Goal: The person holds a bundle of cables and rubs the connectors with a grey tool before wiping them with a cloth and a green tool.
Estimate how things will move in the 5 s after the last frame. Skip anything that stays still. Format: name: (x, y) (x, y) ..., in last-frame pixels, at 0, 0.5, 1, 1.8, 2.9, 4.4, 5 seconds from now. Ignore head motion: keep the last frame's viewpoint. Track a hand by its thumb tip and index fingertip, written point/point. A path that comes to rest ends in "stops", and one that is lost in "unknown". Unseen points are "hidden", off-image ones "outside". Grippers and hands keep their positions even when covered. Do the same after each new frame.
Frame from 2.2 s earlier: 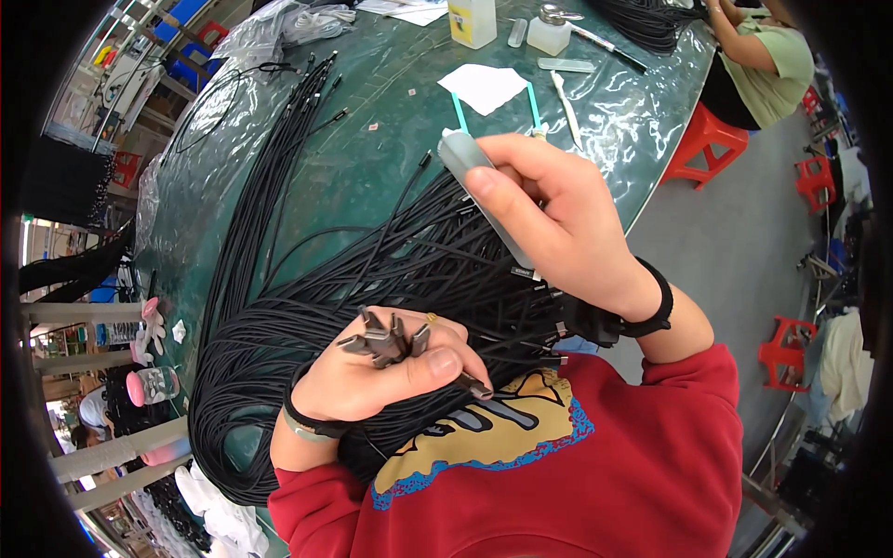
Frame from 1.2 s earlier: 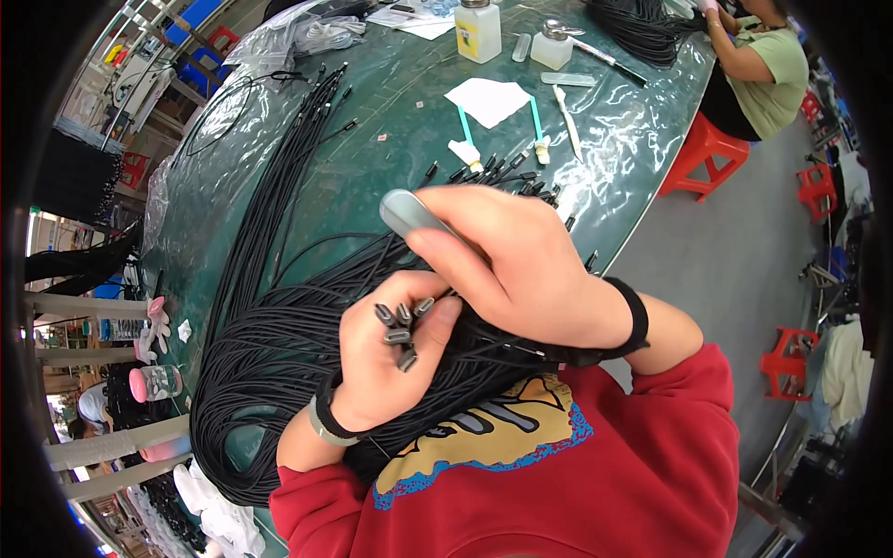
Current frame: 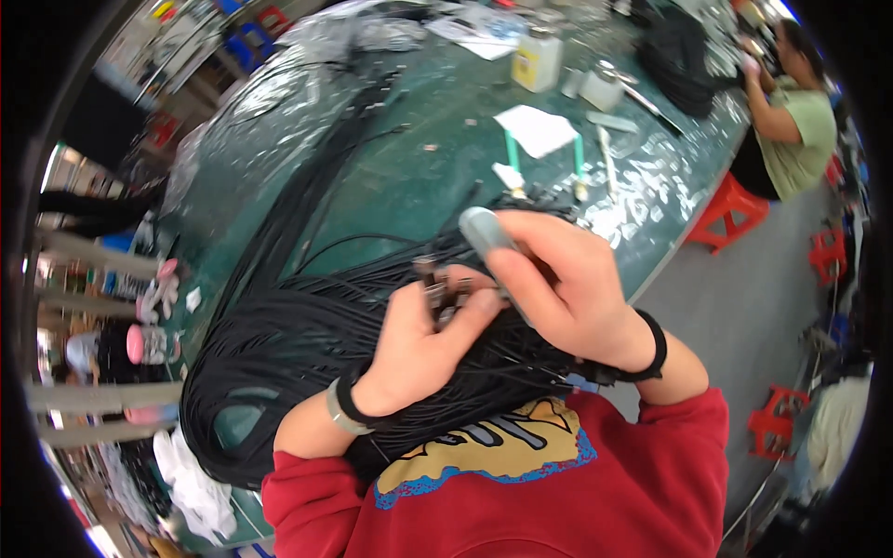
bunch of black USB cables: (444, 293) (428, 236) (458, 222) (463, 217) (503, 244) (425, 257) (431, 262)
grey buffing file: (502, 262) (558, 251) (610, 199) (580, 221) (561, 218) hidden hidden
left hand: (491, 298)/(494, 297) (470, 253)/(481, 285) (486, 232)/(511, 250) (486, 231)/(505, 245) (525, 273)/(533, 290) (463, 266)/(479, 263) (471, 269)/(487, 275)
right hand: (505, 252)/(493, 224) (561, 245)/(546, 216) (616, 203)/(600, 175) (583, 207)/(582, 218) (548, 212)/(538, 211) (647, 421)/(636, 425) (569, 403)/(566, 406)

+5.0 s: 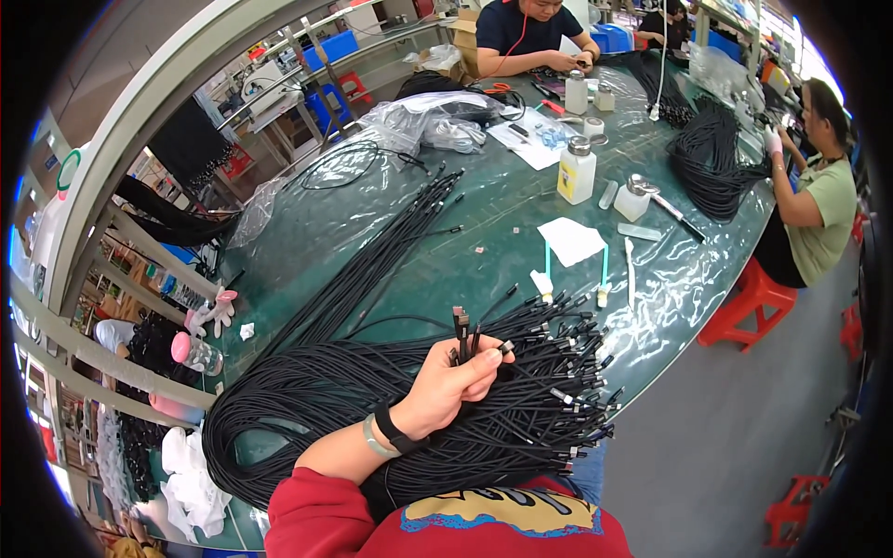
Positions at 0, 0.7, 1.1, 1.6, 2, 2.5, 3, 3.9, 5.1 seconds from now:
bunch of black USB cables: (466, 343) (506, 328) (468, 289) (449, 330) (402, 312) (416, 322) (456, 354) (477, 338) (495, 317)
grey buffing file: hidden hidden hidden hidden (432, 388) (439, 383) hidden hidden (508, 333)
left hand: (496, 352)/(509, 359) (520, 349)/(537, 348) (467, 328)/(488, 296) (309, 401)/(298, 361) (299, 431)/(303, 411) (428, 461)/(434, 447) (370, 414)/(368, 397) (197, 467)/(197, 464) (478, 365)/(502, 351)
right hand: (584, 493)/(581, 496) (648, 421)/(647, 409) (487, 336)/(491, 296) (444, 326)/(447, 327) (412, 329)/(411, 336) (419, 341)/(418, 345) (439, 394)/(443, 386) (456, 359)/(459, 362) (473, 349)/(478, 340)

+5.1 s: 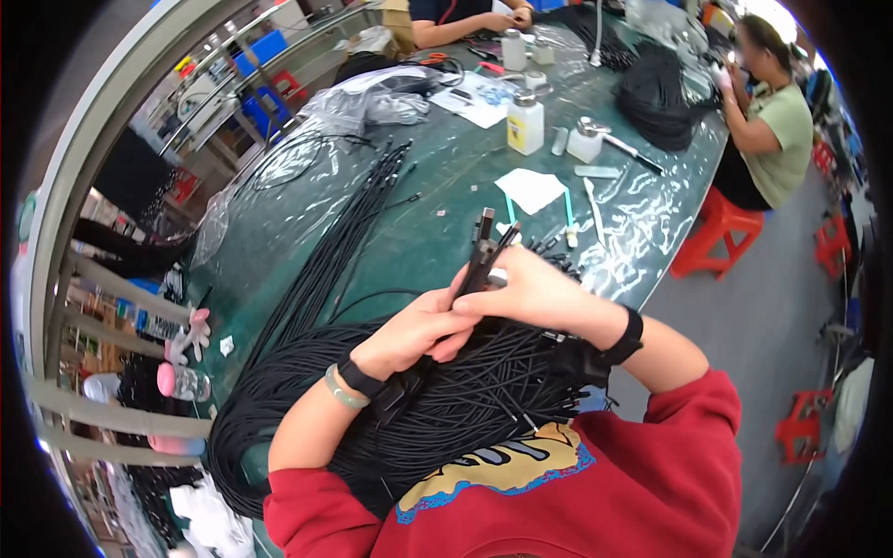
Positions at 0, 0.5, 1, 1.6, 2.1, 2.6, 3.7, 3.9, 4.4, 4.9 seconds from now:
bunch of black USB cables: (480, 265) (471, 285) (428, 277) (422, 301) (434, 313) (434, 302) (447, 339) (434, 330) (445, 344) (428, 293)
grey buffing file: (497, 278) (482, 245) (537, 256) (494, 289) (474, 273) (509, 270) (471, 280) (493, 271) (495, 293) (501, 270)
left hand: (474, 315)/(492, 299) (487, 290)/(503, 307) (442, 275)/(465, 284) (450, 297)/(462, 303) (469, 313)/(478, 315) (472, 323)/(481, 318) (484, 330)/(482, 313) (481, 330)/(479, 314) (487, 329)/(486, 315) (459, 293)/(481, 297)
right hand: (466, 299)/(468, 291) (458, 246)/(448, 236) (514, 231)/(494, 244) (479, 272)/(462, 255) (457, 260)/(462, 245) (480, 225)/(476, 228) (454, 254)/(442, 234) (464, 239)/(455, 224) (461, 260)/(455, 251) (494, 266)/(489, 254)

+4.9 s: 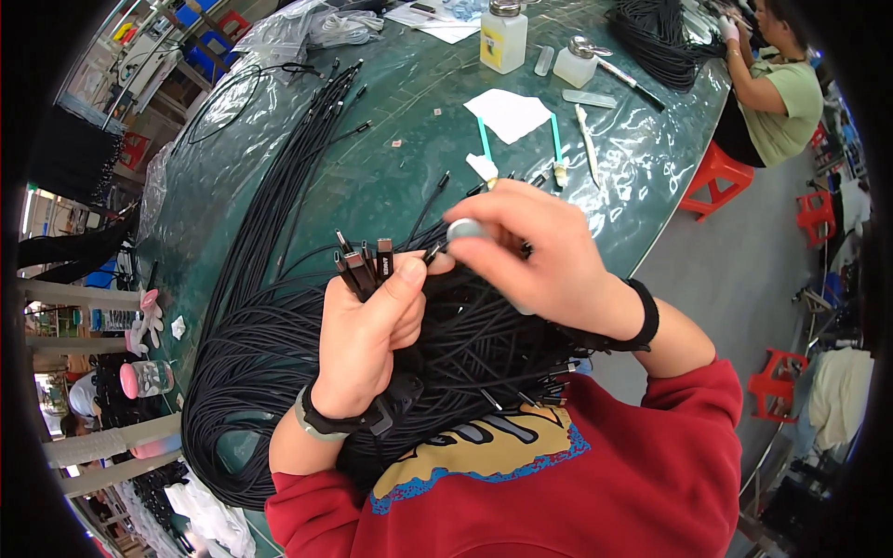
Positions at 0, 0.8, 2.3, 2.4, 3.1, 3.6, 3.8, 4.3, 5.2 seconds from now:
bunch of black USB cables: (370, 273) (365, 289) (366, 321) (366, 321) (415, 356) (416, 362) (392, 325) (377, 318) (364, 307)
grey buffing file: (474, 237) (487, 243) (473, 280) (471, 284) (408, 222) (430, 230) (463, 243) (418, 255) (510, 263)
left hand: (413, 273)/(445, 271) (404, 265)/(436, 271) (439, 313)/(443, 293) (440, 314)/(443, 293) (462, 329)/(462, 305) (455, 318)/(456, 293) (451, 314)/(453, 297) (442, 309)/(447, 293) (415, 289)/(444, 273)
right hand: (463, 233)/(456, 213) (480, 215)/(453, 206) (465, 257)/(444, 241) (466, 260)/(444, 243) (420, 210)/(415, 194) (414, 209)/(418, 207) (443, 212)/(437, 203) (437, 249)/(423, 222) (504, 241)/(485, 225)

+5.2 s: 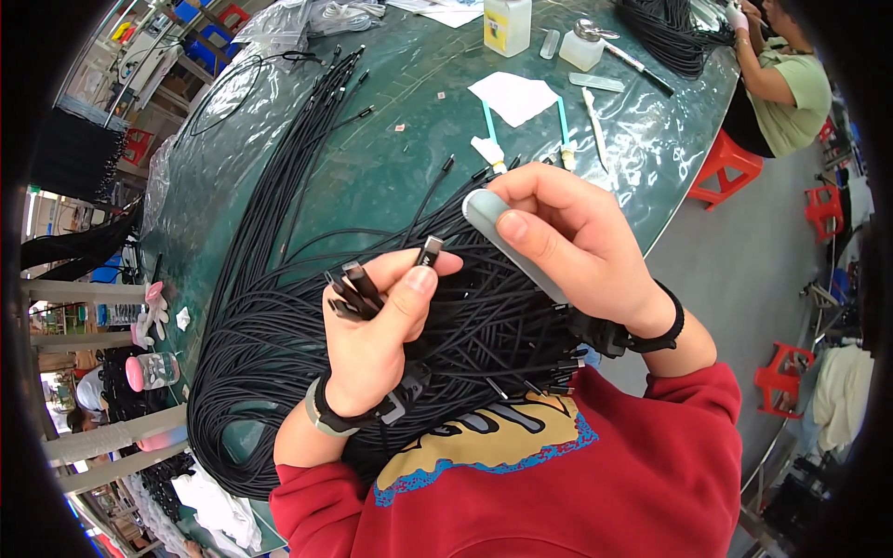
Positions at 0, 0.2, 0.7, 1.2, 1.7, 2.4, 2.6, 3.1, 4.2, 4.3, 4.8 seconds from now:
bunch of black USB cables: (363, 293) (373, 303) (397, 314) (408, 311) (397, 315) (398, 301) (392, 298) (400, 311) (393, 311) stops
grey buffing file: (513, 247) (482, 263) (447, 223) (483, 189) (601, 119) (521, 106) (562, 127) (562, 197) (546, 248) (534, 247) (527, 239)
green swab with cloth-wrapped tip: (564, 128) (564, 128) (564, 128) (564, 128) (564, 128) (564, 128) (563, 119) (553, 93) (550, 142) (535, 145) (522, 139)
left hand: (415, 275)/(445, 258) (434, 283)/(452, 269) (454, 298)/(466, 292) (463, 300)/(474, 294) (451, 298)/(460, 293) (448, 285)/(463, 276) (446, 283)/(462, 273) (452, 293)/(467, 272) (446, 293)/(460, 276) stops
right hand: (506, 224)/(487, 208) (479, 250)/(461, 228) (433, 209)/(426, 197) (463, 163)/(462, 162) (591, 135)/(603, 135) (513, 130)/(529, 126) (565, 144)/(580, 145) (492, 213)/(492, 190) (482, 226)/(483, 210) (473, 239)/(476, 221) (472, 231)/(474, 214)

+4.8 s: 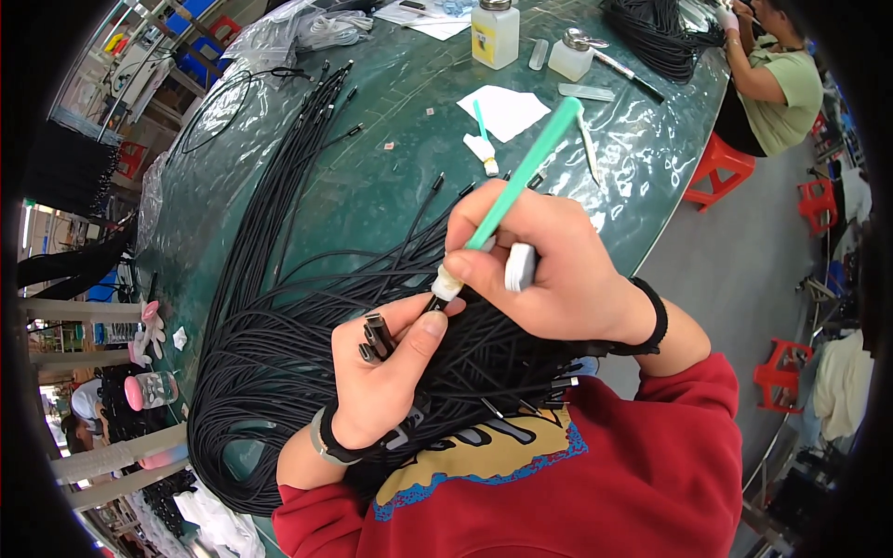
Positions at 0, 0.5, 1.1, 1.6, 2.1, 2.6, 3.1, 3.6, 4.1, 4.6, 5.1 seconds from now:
bunch of black USB cables: (381, 338) (378, 321) (388, 318) (381, 324) (381, 338) (384, 337) (378, 333) (380, 334) (376, 336) (377, 311) (388, 329)
grey buffing file: (519, 266) (564, 127) (585, 16) (583, 81) (529, 235) (539, 252) (540, 260) (526, 260) (522, 268) (564, 247) (581, 254)
green swab with cloth-wrapped tip: (511, 194) (633, 15) outside (430, 20) (483, 222) (495, 196) (491, 214) (476, 211) (483, 208) (498, 185) (534, 206)
left hand: (435, 318)/(448, 302) (432, 303)/(446, 295) (434, 305)/(452, 299) (431, 306)/(449, 296) (431, 321)/(448, 310) (438, 316)/(447, 299) (432, 313)/(446, 294) (438, 313)/(450, 300) (433, 318)/(448, 303) (429, 310)/(463, 308) (442, 333)/(469, 328)
right hand: (463, 259)/(466, 242) (522, 133)/(526, 124) (576, 22)/(590, 21) (523, 106)/(515, 104) (465, 250)/(464, 230) (463, 262)/(461, 241) (463, 262)/(465, 244) (454, 263)/(454, 249) (454, 263)/(454, 247) (484, 244)/(484, 221) (498, 256)/(495, 232)

